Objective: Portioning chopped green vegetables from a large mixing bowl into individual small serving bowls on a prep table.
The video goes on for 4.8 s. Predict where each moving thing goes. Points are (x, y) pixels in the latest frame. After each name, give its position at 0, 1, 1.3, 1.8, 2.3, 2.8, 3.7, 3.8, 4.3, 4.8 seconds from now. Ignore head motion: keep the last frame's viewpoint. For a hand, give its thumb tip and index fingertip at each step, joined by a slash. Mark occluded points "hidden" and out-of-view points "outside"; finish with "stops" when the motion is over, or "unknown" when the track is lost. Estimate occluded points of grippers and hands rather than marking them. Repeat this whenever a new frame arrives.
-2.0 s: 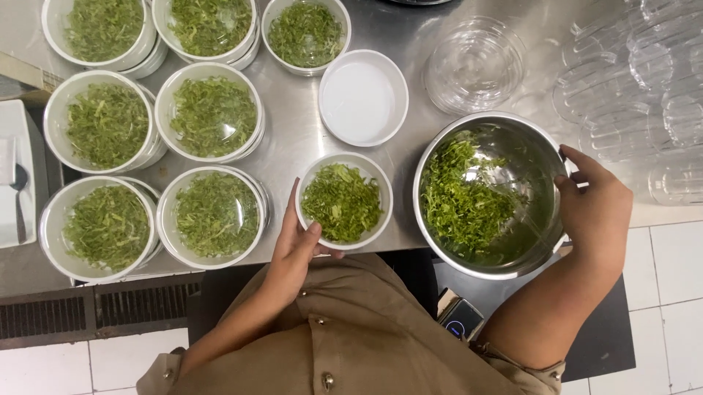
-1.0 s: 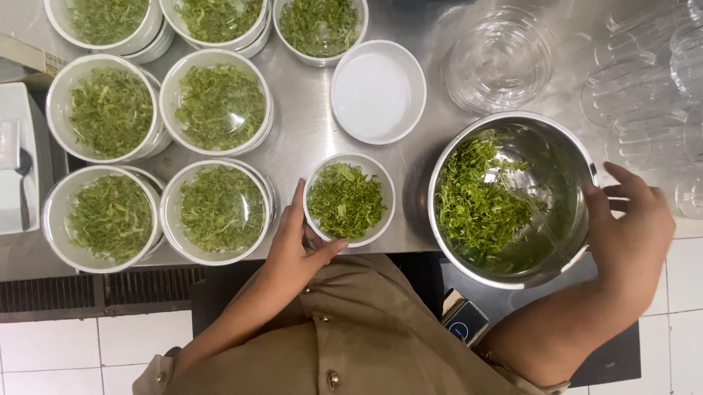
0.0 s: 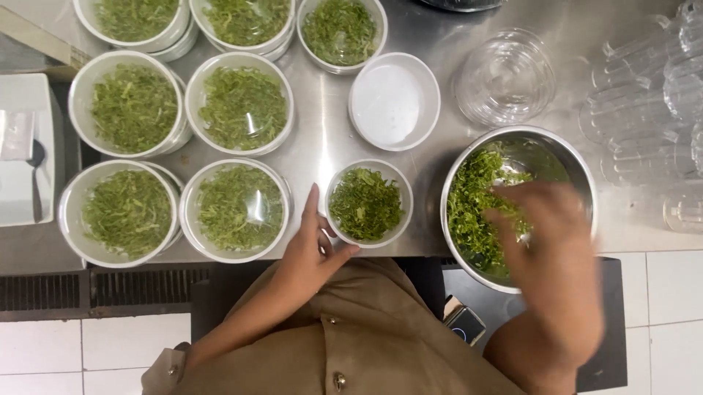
stack of empty white bowls: (394, 102) (419, 99) (618, 70) (609, 90) (583, 60) (549, 42) (509, 62) (503, 66) (531, 81) (526, 93)
stack of clear plastic lids: (505, 78) (505, 78) (505, 78) (505, 78) (506, 80) (429, 101) stops
left hand: (354, 248)/(312, 186) (350, 248)/(352, 238) (351, 247)/(352, 235) (352, 238)/(354, 229) (350, 237)/(352, 229) (347, 231)/(346, 225) (345, 229)/(346, 223) stops
right hand: (491, 214)/(496, 190) (450, 97)/(442, 79) (653, 80)/(668, 80) (629, 104)/(635, 97) (586, 68)/(589, 56) (574, 52)/(572, 40) (505, 57)/(548, 28) (507, 66)/(539, 29) (574, 75)/(583, 33) (446, 61)/(450, 47)

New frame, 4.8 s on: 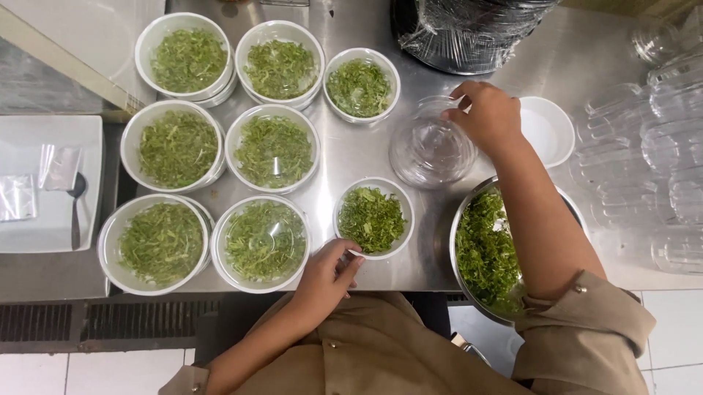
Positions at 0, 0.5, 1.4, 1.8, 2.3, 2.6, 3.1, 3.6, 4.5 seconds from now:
clear plastic lid: (434, 138) (448, 133) (421, 205) (401, 258) (401, 261) (408, 271) (374, 216) (374, 219) (368, 216)
left hand: (359, 260)/(360, 251) (360, 262)/(361, 255) (363, 273)/(367, 258) (379, 276)/(388, 269) (381, 313)/(396, 318) (370, 317)/(392, 320) (343, 265)/(359, 274) (345, 251)/(353, 254) (348, 247)/(351, 240)
right hand: (450, 113)/(453, 101) (471, 106)/(475, 99) (504, 123)/(511, 97) (424, 300)/(424, 321) (419, 318)/(433, 333) (423, 321)/(428, 325) (389, 229)/(371, 229) (380, 254)/(358, 248) (343, 244)/(376, 190)

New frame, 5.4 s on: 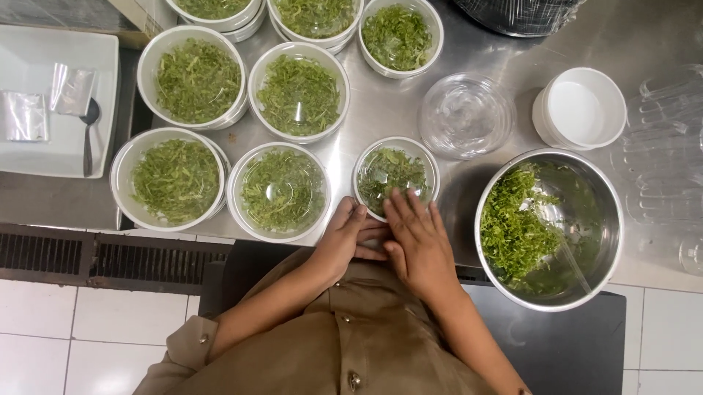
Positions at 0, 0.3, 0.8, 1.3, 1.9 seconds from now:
small white bowl of chopped greens: (395, 179) (386, 170) (382, 141) (386, 118) (386, 118)
clear plastic lid: (395, 178) (386, 168) (382, 138) (386, 116) (386, 115)
left hand: (362, 207)/(368, 211) (356, 202)/(360, 204) (356, 190)/(363, 188) (367, 198)/(367, 191) (378, 212)/(379, 202)
right hand: (384, 244)/(383, 200) (369, 214)/(380, 164) (362, 184)/(364, 141) (362, 161)/(370, 115) (394, 145)/(427, 96)

